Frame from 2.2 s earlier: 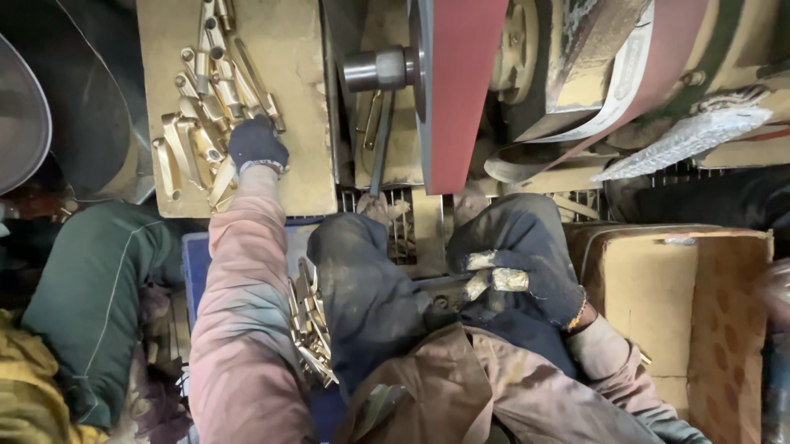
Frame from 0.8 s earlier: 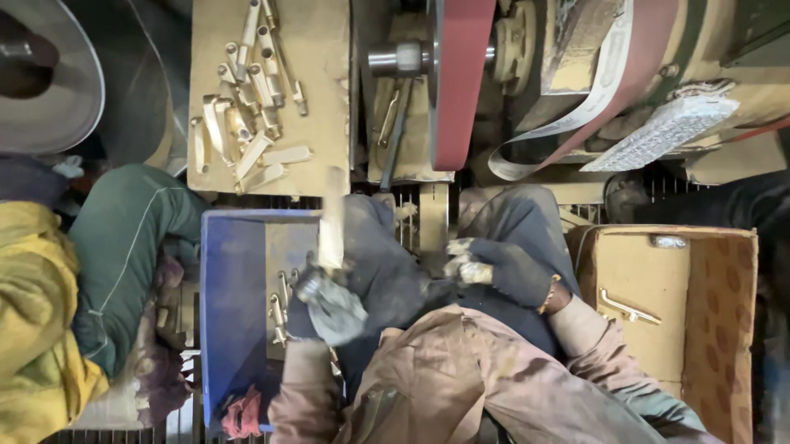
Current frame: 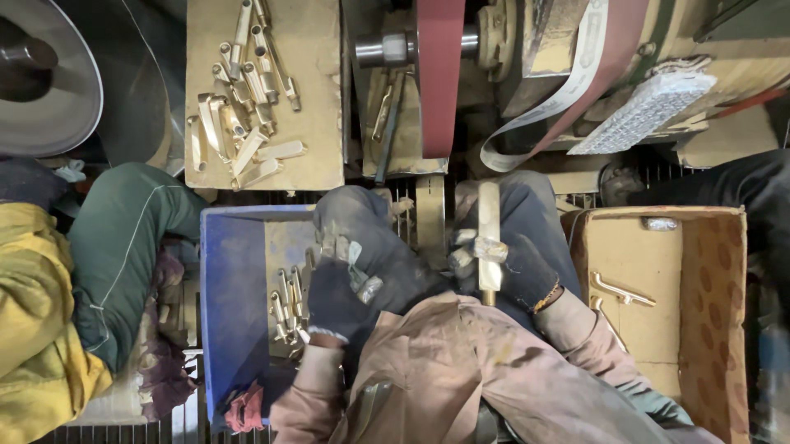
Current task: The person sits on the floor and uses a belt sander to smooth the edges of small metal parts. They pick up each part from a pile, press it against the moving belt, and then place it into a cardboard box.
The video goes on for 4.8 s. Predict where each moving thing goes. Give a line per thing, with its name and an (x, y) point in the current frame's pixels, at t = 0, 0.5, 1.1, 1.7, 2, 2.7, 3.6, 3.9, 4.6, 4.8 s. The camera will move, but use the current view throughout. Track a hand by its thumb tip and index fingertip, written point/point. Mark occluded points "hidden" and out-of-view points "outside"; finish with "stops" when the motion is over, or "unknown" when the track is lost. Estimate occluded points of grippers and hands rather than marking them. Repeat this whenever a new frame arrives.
brass lever handle: (489, 241) (446, 258) (449, 228) (435, 176) (431, 174) (434, 165) (435, 167) (431, 170) (432, 172) (434, 164)
small grey rag: (358, 274) (416, 256) (416, 232) (410, 190) (409, 191) (413, 180) stops
left hand: (362, 273)/(344, 252) (421, 237)/(429, 221) (421, 203)/(434, 195) (408, 169)/(419, 169) (406, 170)/(414, 171) (406, 160)/(416, 155) (251, 156)/(257, 147) (251, 159)/(255, 158) (220, 122)/(233, 118) (231, 122)/(231, 99)
right hand: (478, 246)/(459, 240) (448, 272)/(431, 262) (477, 274)/(439, 245) (448, 190)/(433, 186) (443, 169)/(429, 175) (445, 174)/(428, 175) (443, 171)/(424, 169) (433, 179)/(422, 170) (440, 171)/(424, 163) (442, 163)/(424, 158)

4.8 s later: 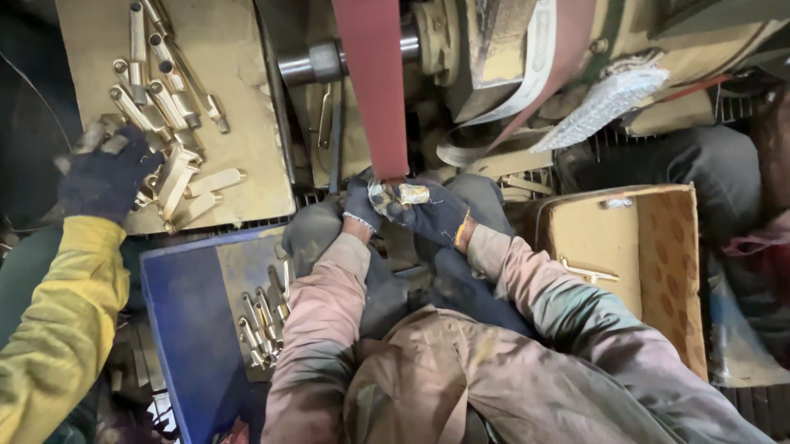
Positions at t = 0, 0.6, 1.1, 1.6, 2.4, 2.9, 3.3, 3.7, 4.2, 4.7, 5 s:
brass lever handle: (394, 186) (426, 259) (423, 290) (468, 262) (418, 269) (411, 224) (393, 182) (382, 174) (388, 178) stops
small grey rag: (378, 196) (385, 277) (365, 313) (413, 324) (384, 282) (380, 238) (371, 197) (363, 186) (370, 194) stops
left hand: (151, 174)/(143, 146) (164, 96)/(164, 89) (250, 182)/(247, 161) (423, 316)/(430, 300) (380, 247)/(387, 239) (351, 200)/(357, 187) (204, 127)/(218, 120) (218, 113)/(216, 106) (275, 144)/(276, 136) (364, 175)/(374, 169) (367, 175)/(376, 170)
right hand: (402, 192)/(381, 189) (465, 282)/(447, 260) (469, 298)/(448, 277) (469, 270)/(439, 256) (450, 317)/(437, 302) (430, 266)/(418, 260) (407, 209)/(407, 202) (384, 181)/(381, 191) (396, 194)/(387, 200) (397, 208)/(386, 197) (402, 198)/(390, 195)

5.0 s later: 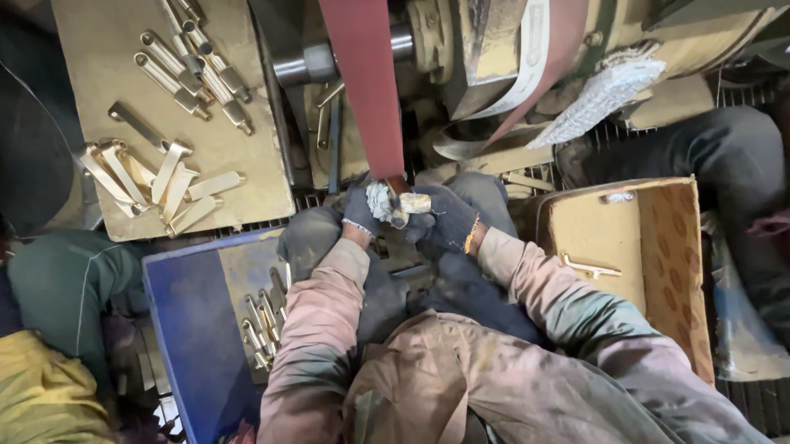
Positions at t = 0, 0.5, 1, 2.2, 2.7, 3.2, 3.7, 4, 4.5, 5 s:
brass lever handle: (397, 185) (392, 184) (432, 264) (424, 278) (408, 201) (401, 187) (409, 259) (394, 264) (323, 277) (244, 345)
small grey rag: (379, 201) (375, 196) (388, 281) (398, 303) (390, 224) (383, 208) (392, 291) (387, 296) (329, 310) (264, 360)
left hand: (372, 182)/(382, 176) (380, 179)/(388, 176) (386, 255)/(400, 237) (401, 278)/(406, 248) (383, 196)/(391, 203) (383, 196)/(389, 191) (392, 261)/(399, 243) (382, 268)/(379, 247) (291, 289)/(304, 270) (238, 356)/(241, 345)
right hand: (411, 210)/(398, 207) (402, 207)/(388, 201) (479, 297)/(470, 301) (459, 336)/(437, 315) (437, 243)/(426, 238) (419, 217)/(409, 210) (444, 305)/(425, 291) (436, 302)/(424, 293) (429, 289)/(411, 266) (427, 280)/(410, 262)

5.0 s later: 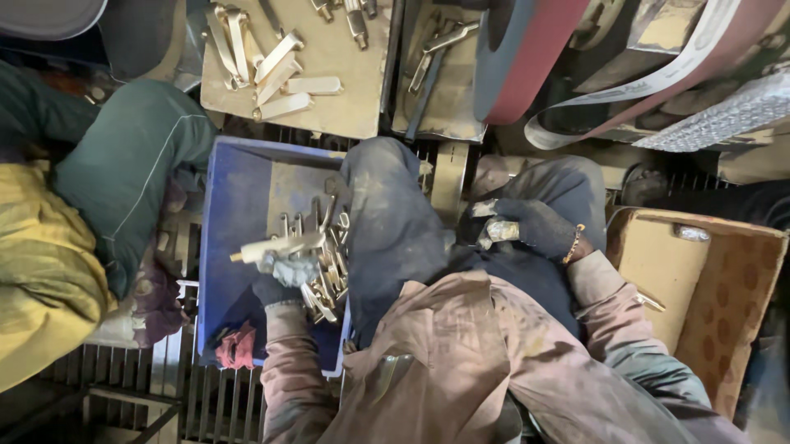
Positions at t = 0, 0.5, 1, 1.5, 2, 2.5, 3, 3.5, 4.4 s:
brass lever handle: (354, 19) (354, 19) (354, 19) (340, 8) (344, 39) (353, 161) (543, 232) (492, 248) (486, 176)
small grey rag: (291, 269) (326, 322) (326, 191) (352, 58) (347, 113) (343, 249) (450, 284) (443, 261) (447, 193)
left hand: (271, 255)/(276, 247) (329, 297)/(330, 292) (316, 176)/(309, 172) (353, 55)/(338, 49) (336, 74)/(330, 69) (355, 226)/(345, 200) (468, 273)/(480, 247) (465, 214)/(471, 204) (462, 150)/(477, 154)
right hand: (490, 232)/(476, 214) (487, 229)/(475, 214) (485, 237)/(473, 216) (479, 238)/(469, 217) (482, 233)/(471, 213) (481, 244)/(473, 213) (539, 234)/(516, 220) (505, 277)/(484, 266) (497, 207)/(480, 195)

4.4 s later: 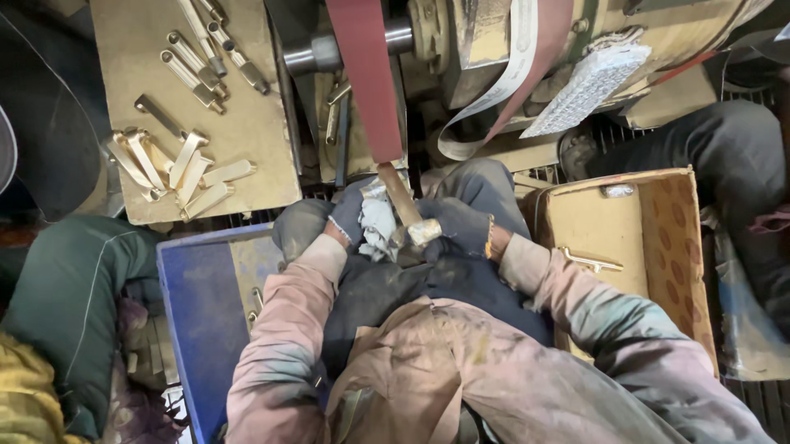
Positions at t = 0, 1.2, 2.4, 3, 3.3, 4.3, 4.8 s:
brass lever handle: (401, 201) (393, 176) (388, 180) (422, 237) (426, 267) (424, 258) (419, 255)
small grey rag: (377, 226) (379, 202) (382, 205) (380, 262) (381, 293) (386, 280) (387, 270)
left hand: (376, 181)/(391, 180) (361, 173)/(378, 166) (370, 167)/(383, 162) (379, 225)/(396, 214) (381, 258)/(398, 248) (388, 241)/(403, 220) (390, 235)/(407, 214)
right hand: (414, 230)/(399, 222) (405, 192)/(393, 190) (400, 180)/(383, 174) (450, 270)/(430, 268) (462, 312)/(436, 290) (453, 317)/(437, 292) (443, 317)/(423, 284)

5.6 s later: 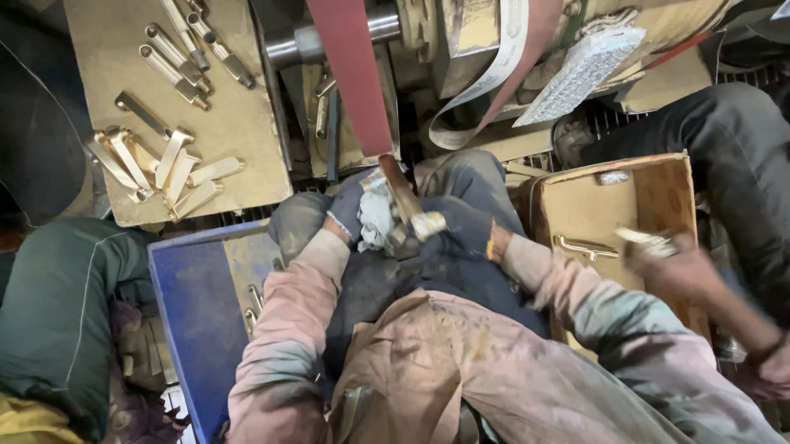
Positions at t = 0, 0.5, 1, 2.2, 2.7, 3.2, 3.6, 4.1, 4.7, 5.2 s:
brass lever handle: (401, 191) (388, 169) (384, 172) (412, 252) (415, 259) (455, 233) (423, 261) (402, 214) (384, 163) (378, 164)
small grey rag: (375, 213) (373, 193) (367, 192) (376, 285) (364, 298) (397, 307) (385, 276) (377, 242) (367, 189) (363, 186)
left hand: (377, 176)/(391, 170) (363, 159)/(377, 154) (384, 179)/(391, 178) (373, 247)/(383, 232) (330, 241)/(331, 222) (409, 277)/(414, 265) (389, 242)/(393, 227) (365, 199)/(379, 194) (379, 176)/(385, 177) (363, 168)/(380, 170)
right hand: (418, 217)/(398, 216) (394, 184)/(383, 175) (402, 203)/(386, 188) (456, 302)/(424, 265) (466, 263)/(454, 238) (459, 237)/(429, 225) (422, 266)/(421, 267) (426, 253)/(418, 251) (389, 176)/(386, 178) (379, 169)/(381, 179)

